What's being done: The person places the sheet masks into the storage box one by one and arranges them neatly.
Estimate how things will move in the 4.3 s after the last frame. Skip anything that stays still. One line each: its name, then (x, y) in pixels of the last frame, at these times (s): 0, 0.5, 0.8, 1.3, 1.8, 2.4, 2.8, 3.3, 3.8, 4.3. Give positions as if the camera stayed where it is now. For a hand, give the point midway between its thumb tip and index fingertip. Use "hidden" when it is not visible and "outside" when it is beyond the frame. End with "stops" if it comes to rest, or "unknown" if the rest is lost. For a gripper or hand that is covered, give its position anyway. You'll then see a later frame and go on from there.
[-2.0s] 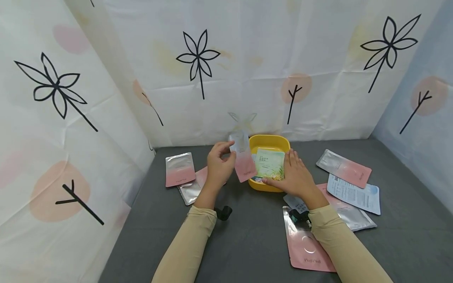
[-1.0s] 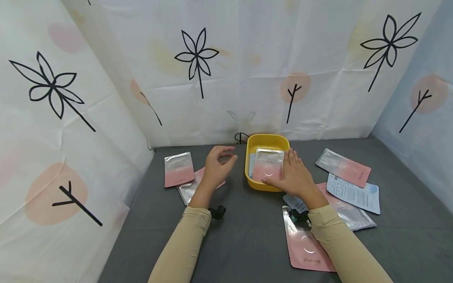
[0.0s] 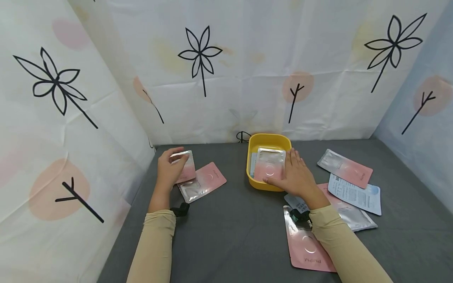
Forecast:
pink and silver sheet mask packet: (183, 167) (183, 167) (183, 167) (181, 167) (181, 167) (184, 168) (184, 167) (185, 166) (186, 165) (189, 160)
left hand: (184, 152) (165, 158) (165, 164) (169, 167) (171, 170) (172, 172) (173, 170) (174, 168) (176, 164) (181, 159)

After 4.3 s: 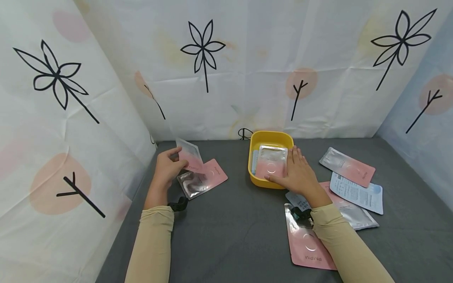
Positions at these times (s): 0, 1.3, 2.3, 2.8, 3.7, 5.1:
pink and silver sheet mask packet: (190, 156) (234, 154) (251, 158) (270, 163) stops
left hand: (182, 155) (225, 153) (237, 154) (239, 158) (205, 160) (200, 176)

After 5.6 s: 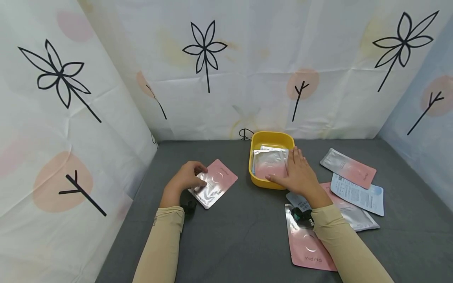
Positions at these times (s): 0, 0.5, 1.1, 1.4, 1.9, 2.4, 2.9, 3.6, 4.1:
pink and silver sheet mask packet: (213, 183) (215, 178) (215, 168) (218, 166) (225, 159) (229, 157) (235, 158) (239, 161) (246, 162)
left hand: (205, 178) (208, 172) (209, 162) (211, 159) (217, 154) (221, 151) (228, 152) (233, 154) (241, 160)

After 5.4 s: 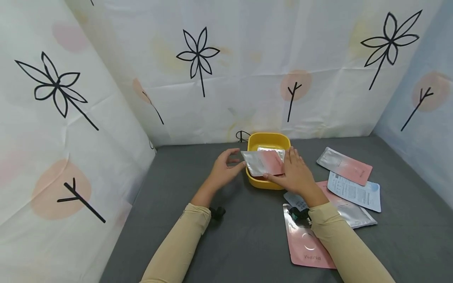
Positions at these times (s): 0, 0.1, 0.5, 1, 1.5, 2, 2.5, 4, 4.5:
left hand: (242, 156) (242, 153) (244, 150) (242, 156) (236, 160) (249, 170) (249, 165) (261, 162) (262, 162)

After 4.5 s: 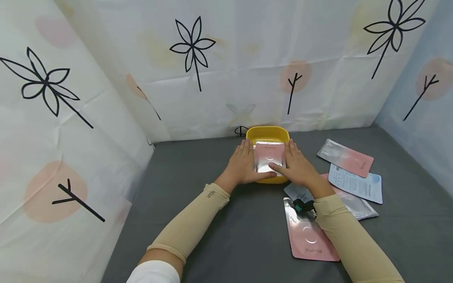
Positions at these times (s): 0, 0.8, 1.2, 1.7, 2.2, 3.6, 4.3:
pink and silver sheet mask packet: (345, 158) (345, 158) (345, 158) (342, 157) (337, 161) (322, 134) (297, 144)
right hand: (279, 153) (314, 152) (347, 149) (351, 155) (351, 161) (335, 132) (308, 140)

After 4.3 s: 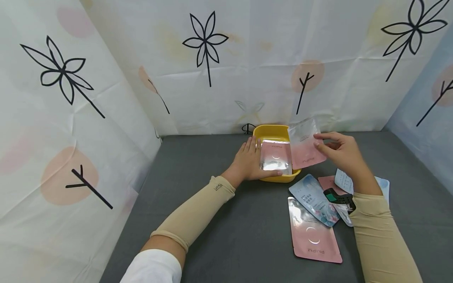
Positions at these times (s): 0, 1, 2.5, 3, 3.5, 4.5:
pink and silver sheet mask packet: (306, 144) (270, 156) stops
pale blue sheet mask packet with printed text: (362, 186) (362, 186) hidden hidden hidden (345, 143)
right hand: (317, 140) (346, 152) unknown

